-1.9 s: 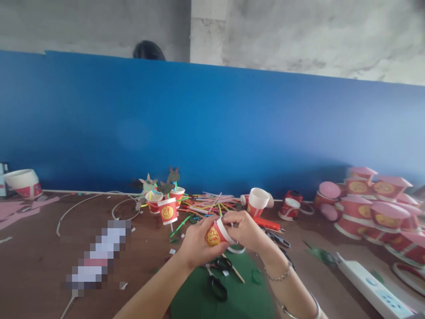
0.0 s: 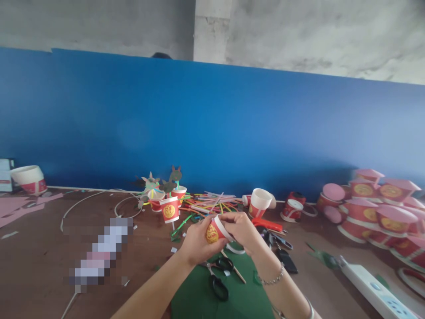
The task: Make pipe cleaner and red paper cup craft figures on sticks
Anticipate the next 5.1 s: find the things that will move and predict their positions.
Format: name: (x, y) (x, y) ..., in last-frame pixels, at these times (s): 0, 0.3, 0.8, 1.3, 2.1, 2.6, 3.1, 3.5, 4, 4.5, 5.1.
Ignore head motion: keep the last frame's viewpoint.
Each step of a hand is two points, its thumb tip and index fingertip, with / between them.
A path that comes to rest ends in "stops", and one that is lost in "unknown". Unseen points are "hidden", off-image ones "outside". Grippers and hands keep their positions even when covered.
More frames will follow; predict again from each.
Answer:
left hand: (224, 240)/(220, 219) (224, 241)/(219, 218) (226, 244)/(221, 220) (222, 241)/(216, 218) (221, 243)/(216, 220) (220, 242)/(215, 219) (222, 243)/(216, 221) (221, 243)/(216, 220) (221, 242)/(215, 220) (221, 243)/(216, 221) (219, 235)/(211, 216)
right hand: (217, 223)/(212, 221) (219, 225)/(215, 224) (221, 229)/(218, 229) (219, 228)/(213, 228) (221, 232)/(218, 234) (216, 230)/(211, 234) (219, 232)/(213, 235) (217, 230)/(212, 233) (217, 228)/(215, 231) (219, 230)/(217, 229) (219, 224)/(213, 223)

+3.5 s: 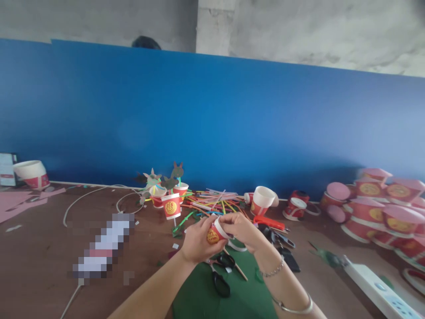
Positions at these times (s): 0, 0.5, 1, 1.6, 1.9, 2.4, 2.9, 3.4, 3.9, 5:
red paper cup with gold emblem: (216, 232) (216, 233) (216, 232) (213, 226) (214, 229) (214, 228) (209, 220) (209, 218) stops
purple bendy straw: hidden hidden hidden hidden hidden hidden (220, 201) (216, 195) (215, 193) (218, 199)
purple bendy straw: hidden hidden hidden (231, 219) (231, 223) (251, 216) (221, 228) (220, 226) (218, 224) (211, 222)
left hand: (223, 241)/(219, 218) (223, 239)/(218, 217) (223, 240)/(218, 218) (221, 233)/(213, 214) (223, 237)/(215, 215) (221, 237)/(215, 216) (209, 222)/(208, 209) (208, 221)/(208, 207) (209, 220)/(209, 207) (205, 220)/(205, 205)
right hand: (219, 227)/(214, 230) (220, 226)/(218, 228) (221, 228)/(219, 227) (222, 221)/(216, 220) (226, 229)/(214, 229) (222, 225)/(214, 224) (215, 220)/(216, 223) (219, 223)/(217, 228) (220, 223)/(218, 231) (215, 231)/(217, 240)

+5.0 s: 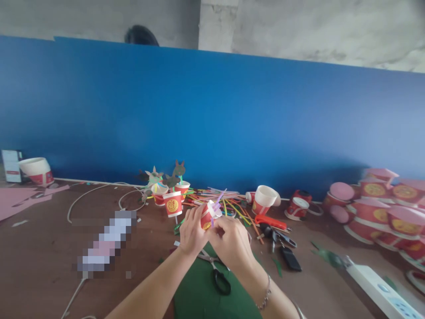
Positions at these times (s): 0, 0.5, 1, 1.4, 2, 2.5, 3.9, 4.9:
red paper cup with gold emblem: (209, 215) (209, 215) (210, 217) (210, 218) (213, 220) (214, 221) (215, 221) (202, 214)
purple bendy straw: (220, 198) (219, 199) (218, 207) (216, 214) (222, 230) (222, 235) hidden (194, 197)
purple bendy straw: (212, 221) (210, 223) (200, 238) (199, 247) (217, 250) (219, 251) hidden (213, 210)
left hand: (207, 218)/(206, 204) (207, 219)/(205, 204) (216, 225)/(207, 207) (217, 228)/(204, 207) (214, 227)/(211, 209) (212, 230)/(213, 209) unknown
right hand: (216, 230)/(218, 239) (209, 235)/(221, 245) (200, 265)/(204, 284) (228, 201)/(229, 214) (220, 216)/(220, 225) (222, 214)/(220, 221) (223, 206)/(220, 210) (218, 211)/(221, 219)

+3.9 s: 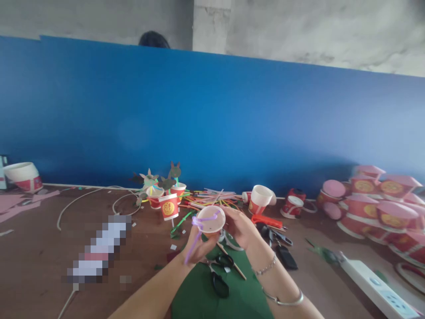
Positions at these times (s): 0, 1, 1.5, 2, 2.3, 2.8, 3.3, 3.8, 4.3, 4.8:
red paper cup with gold emblem: (211, 222) (198, 215) (204, 215) (213, 225) (211, 223) (214, 230) (214, 233) (212, 224) stops
purple bendy straw: hidden (190, 198) (198, 198) (199, 210) (195, 212) (197, 220) (199, 225) (201, 220) (202, 219) (203, 218)
purple bendy straw: hidden (210, 211) (220, 218) (226, 230) (221, 225) (222, 218) (224, 228) (224, 220) stops
right hand: (219, 207)/(216, 211) (215, 212)/(217, 220) (228, 210)/(231, 218) (222, 211)/(223, 213) (222, 211)/(223, 214) (218, 221)/(215, 222) (222, 231)/(219, 234) (229, 207)/(225, 205) (229, 222)/(225, 228) (233, 220)/(223, 213)

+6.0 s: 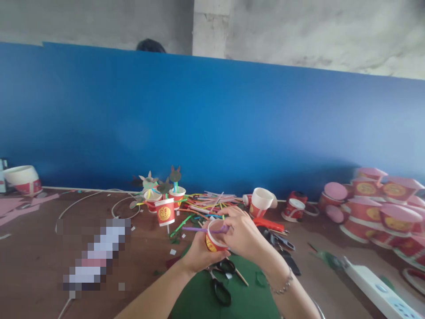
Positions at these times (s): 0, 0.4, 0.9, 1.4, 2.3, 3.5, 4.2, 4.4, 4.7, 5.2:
red paper cup with gold emblem: (216, 237) (215, 234) (213, 229) (209, 226) (216, 235) (213, 229) (214, 230) (215, 233) stops
purple bendy straw: (224, 230) (222, 223) (222, 225) (219, 221) (226, 221) (223, 226) (225, 229) (231, 226) (227, 228) (224, 224)
left hand: (230, 255)/(225, 227) (231, 253)/(226, 226) (227, 244)/(225, 227) (220, 236)/(219, 223) (226, 250)/(222, 221) (224, 240)/(221, 228) (223, 244)/(219, 223) (226, 249)/(222, 226) (229, 253)/(226, 227) (227, 249)/(225, 226)
right hand: (227, 232)/(223, 237) (222, 229)/(219, 222) (224, 218)/(218, 208) (234, 221)/(226, 211) (225, 223)/(219, 214) (234, 226)/(226, 228) (231, 223)/(225, 216) (228, 227)/(222, 222) (227, 233)/(221, 235) (222, 228)/(225, 237)

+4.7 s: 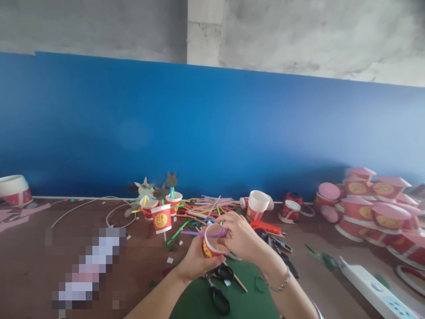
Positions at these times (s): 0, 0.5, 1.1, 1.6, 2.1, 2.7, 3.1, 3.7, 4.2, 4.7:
red paper cup with gold emblem: (214, 242) (213, 240) (213, 238) (202, 228) (202, 229) (203, 236) (208, 247) (204, 264) (200, 270) (215, 263)
purple bendy straw: (196, 234) (194, 233) (195, 227) (188, 222) (188, 223) (193, 223) (190, 227) (197, 233) (199, 235) (199, 241)
purple bendy straw: (224, 233) (221, 229) (221, 236) (217, 217) (218, 217) (216, 225) (225, 221) (214, 247) (218, 251) (227, 242)
left hand: (226, 259)/(223, 232) (225, 255)/(222, 231) (222, 252)/(217, 225) (207, 227)/(206, 221) (197, 220)/(197, 210) (200, 216)/(202, 219) (207, 220)/(209, 226) (213, 229)/(216, 241) (213, 230)/(218, 243) (207, 249)/(220, 231)
right hand: (224, 238)/(218, 240) (219, 233)/(222, 242) (217, 224)/(215, 226) (226, 216)/(224, 226) (202, 247)/(201, 231) (207, 247)/(210, 227) (223, 220)/(213, 217) (216, 254)/(216, 257) (221, 270)/(224, 277) (229, 258)/(228, 257)

